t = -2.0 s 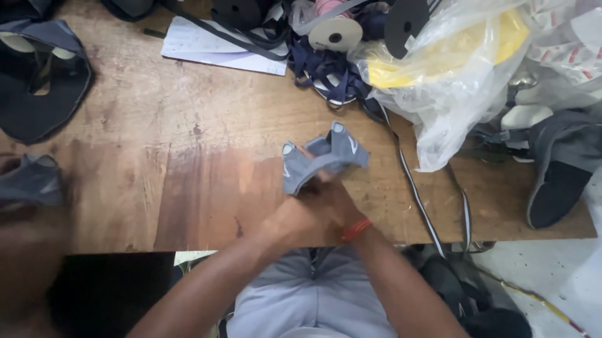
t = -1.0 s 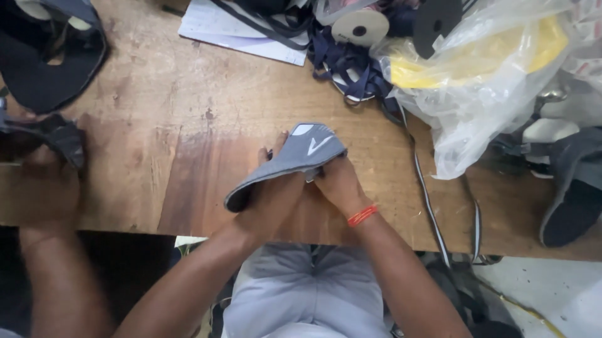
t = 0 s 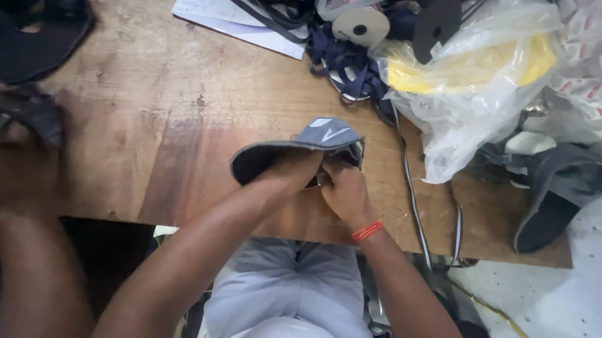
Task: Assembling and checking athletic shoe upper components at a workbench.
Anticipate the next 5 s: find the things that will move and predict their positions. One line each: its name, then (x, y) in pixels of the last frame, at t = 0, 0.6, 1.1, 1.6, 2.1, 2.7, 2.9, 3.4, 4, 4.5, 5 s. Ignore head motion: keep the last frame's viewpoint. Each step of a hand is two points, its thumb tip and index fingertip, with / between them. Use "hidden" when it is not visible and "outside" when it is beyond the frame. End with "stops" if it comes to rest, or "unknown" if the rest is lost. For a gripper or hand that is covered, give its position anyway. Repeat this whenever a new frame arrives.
gray shoe upper with white logo: (301, 148) (297, 155) (298, 173) (292, 171) (293, 163) (304, 174) (309, 172) (316, 167) (292, 165) (327, 146) (334, 155)
left hand: (323, 143)/(323, 141) (311, 159)/(317, 148) (310, 183)/(308, 155) (297, 184)/(298, 155) (290, 174)/(296, 154) (302, 184)/(304, 168) (313, 199)/(316, 186) (322, 197)/(325, 180) (329, 200)/(330, 181) (311, 171)/(313, 148) (299, 163)/(302, 151)
right hand: (327, 176)/(321, 164) (322, 182)/(321, 172) (312, 197)/(312, 179) (298, 213)/(309, 179) (292, 210)/(298, 178) (316, 191)/(315, 177) (313, 188)/(315, 176) (315, 172)/(315, 161) (333, 150)/(325, 123) (302, 191)/(296, 182) (325, 164)/(317, 149)

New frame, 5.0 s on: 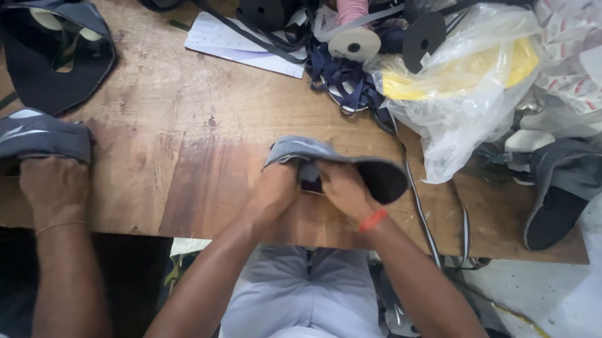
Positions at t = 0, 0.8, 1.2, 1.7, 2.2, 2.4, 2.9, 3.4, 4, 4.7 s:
left hand: (298, 173)/(301, 162) (305, 186)/(302, 183) (304, 189)/(298, 191) (309, 182)/(306, 179) (305, 192)/(307, 185) (300, 202)/(307, 186) (310, 204)/(312, 177) (328, 216)/(321, 181) (322, 220)/(317, 207) (331, 225)/(324, 204)
right hand: (323, 173)/(315, 158) (318, 166)/(325, 145) (325, 173)/(325, 158) (327, 169)/(328, 146) (331, 175)/(328, 164) (323, 176)/(324, 167) (329, 186)/(318, 165) (337, 189)/(326, 175) (327, 169)/(316, 153) (320, 188)/(312, 178)

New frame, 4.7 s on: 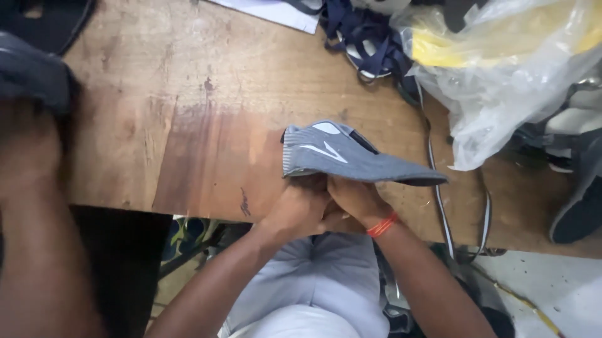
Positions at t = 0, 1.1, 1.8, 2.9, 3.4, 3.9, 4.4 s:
gray shoe upper with white logo: (350, 158) (368, 173) (340, 148) (323, 155) (323, 148) (339, 154) (363, 176)
left hand: (343, 217)/(335, 193) (308, 189)/(325, 160) (348, 170)/(355, 146) (324, 169)/(326, 139) (317, 167)/(320, 156) (333, 199)/(340, 183) (227, 151)/(219, 125)
right hand: (331, 173)/(323, 162) (349, 186)/(347, 162) (337, 172)/(337, 158) (330, 189)/(342, 164) (316, 199)/(329, 160) (340, 177)/(337, 158) (383, 188)/(378, 176)

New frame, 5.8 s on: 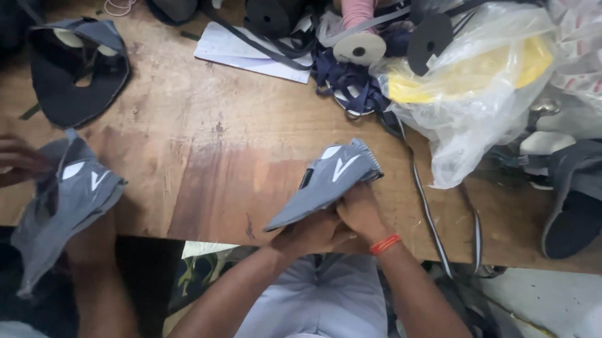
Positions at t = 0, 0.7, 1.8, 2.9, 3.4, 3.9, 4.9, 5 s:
gray shoe upper with white logo: (326, 185) (316, 189) (532, 209) hidden hidden hidden hidden hidden
gray shoe upper with white logo: hidden hidden hidden hidden hidden outside (291, 93) (261, 69)
gray shoe upper with white logo: hidden hidden hidden hidden hidden outside (492, 161) (513, 166)
left hand: (352, 237)/(351, 210) (284, 186)/(287, 172) (345, 210)/(347, 185) (105, 190)/(109, 175) (120, 126)/(110, 104) (265, 119)/(270, 116) (295, 131)/(298, 133) (272, 106)/(277, 109)
right hand: (340, 201)/(336, 181) (344, 215)/(328, 196) (298, 226)/(293, 226) outside unknown

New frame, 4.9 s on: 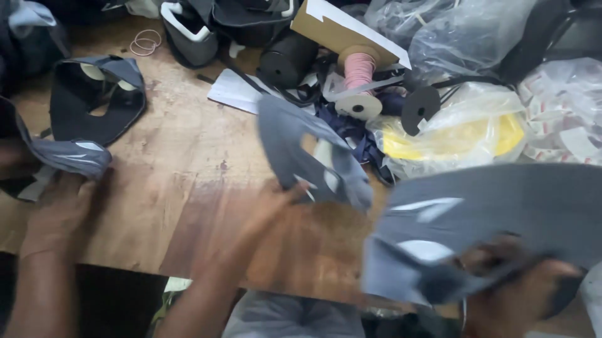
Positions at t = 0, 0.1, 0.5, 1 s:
gray shoe upper with white logo: (312, 155) (286, 131) (266, 127) (266, 127)
gray shoe upper with white logo: (480, 230) (498, 237) (335, 222) (340, 294)
left hand: (307, 186)/(307, 187) (287, 161)/(289, 164) (331, 253)/(316, 214) outside/(335, 303)
right hand: (568, 282)/(509, 258) (601, 298)/(524, 266) (313, 272)/(318, 238) (364, 284)/(367, 251)

